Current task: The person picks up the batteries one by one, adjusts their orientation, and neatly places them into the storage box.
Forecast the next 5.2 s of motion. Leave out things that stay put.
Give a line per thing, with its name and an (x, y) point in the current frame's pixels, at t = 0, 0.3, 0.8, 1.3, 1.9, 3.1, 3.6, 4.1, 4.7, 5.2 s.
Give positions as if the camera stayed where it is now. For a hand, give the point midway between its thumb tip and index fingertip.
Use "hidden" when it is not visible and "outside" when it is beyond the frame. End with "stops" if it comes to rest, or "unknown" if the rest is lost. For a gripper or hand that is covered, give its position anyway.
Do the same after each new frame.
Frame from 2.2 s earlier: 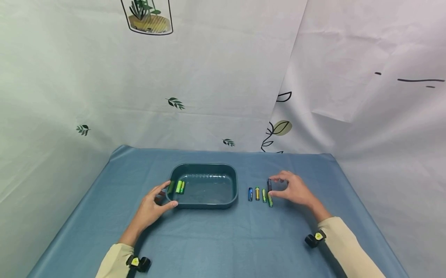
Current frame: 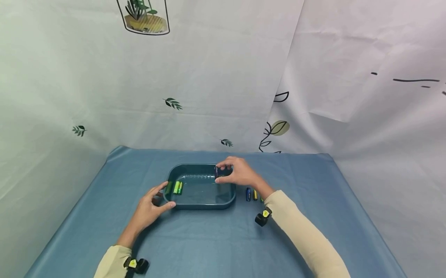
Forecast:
dark blue battery: (216, 172) (210, 173) (201, 173) (195, 175) (188, 178) (184, 183) (185, 185) stops
right hand: (212, 175) (205, 176) (197, 177) (190, 178) (183, 181) (179, 186) (179, 188) (178, 189) (179, 187) (192, 179)

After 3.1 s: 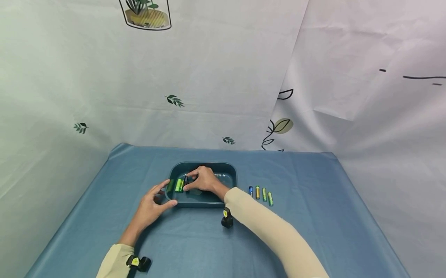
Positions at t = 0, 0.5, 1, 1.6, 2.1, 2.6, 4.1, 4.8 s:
right hand: (180, 184) (180, 186) (180, 188) (181, 185) (194, 178) (229, 171) (270, 198) (268, 201)

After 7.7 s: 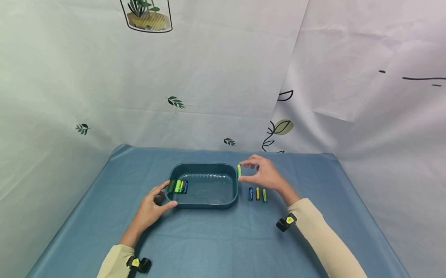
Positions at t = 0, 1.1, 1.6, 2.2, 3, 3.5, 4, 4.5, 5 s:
green battery: (239, 171) (218, 168) (209, 169) (200, 171) (195, 173) (193, 176) (191, 179) (189, 181) (188, 183)
right hand: (236, 174) (214, 170) (205, 171) (196, 174) (191, 176) (189, 178) (185, 182) (184, 183) (183, 186)

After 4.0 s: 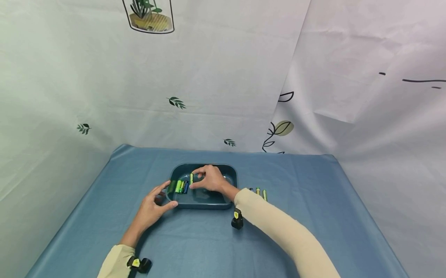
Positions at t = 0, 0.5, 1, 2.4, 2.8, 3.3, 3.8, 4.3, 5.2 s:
right hand: (186, 182) (185, 183) (183, 186) (184, 189) (184, 186) (188, 179) (218, 169) (252, 174) (263, 192)

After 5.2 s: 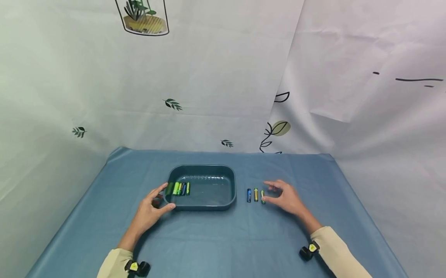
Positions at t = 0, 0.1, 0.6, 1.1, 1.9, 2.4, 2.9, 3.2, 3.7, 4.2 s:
green battery: (263, 197) (263, 197) (263, 197) (263, 197) (264, 196) (264, 194) (264, 190) (263, 186) (253, 181) (245, 175)
right hand: (260, 192) (260, 193) (260, 196) (259, 199) (260, 199) (260, 197) (261, 193) (260, 189) (250, 183) (241, 178)

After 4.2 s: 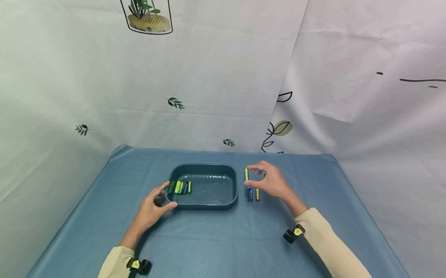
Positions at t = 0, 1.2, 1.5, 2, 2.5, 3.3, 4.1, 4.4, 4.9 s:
green battery: (247, 175) (222, 168) (217, 169) (210, 169) (202, 171) (195, 175) (193, 180) (192, 182) (193, 184)
right hand: (243, 177) (217, 170) (213, 171) (206, 171) (199, 173) (191, 177) (187, 182) (186, 185) (186, 187)

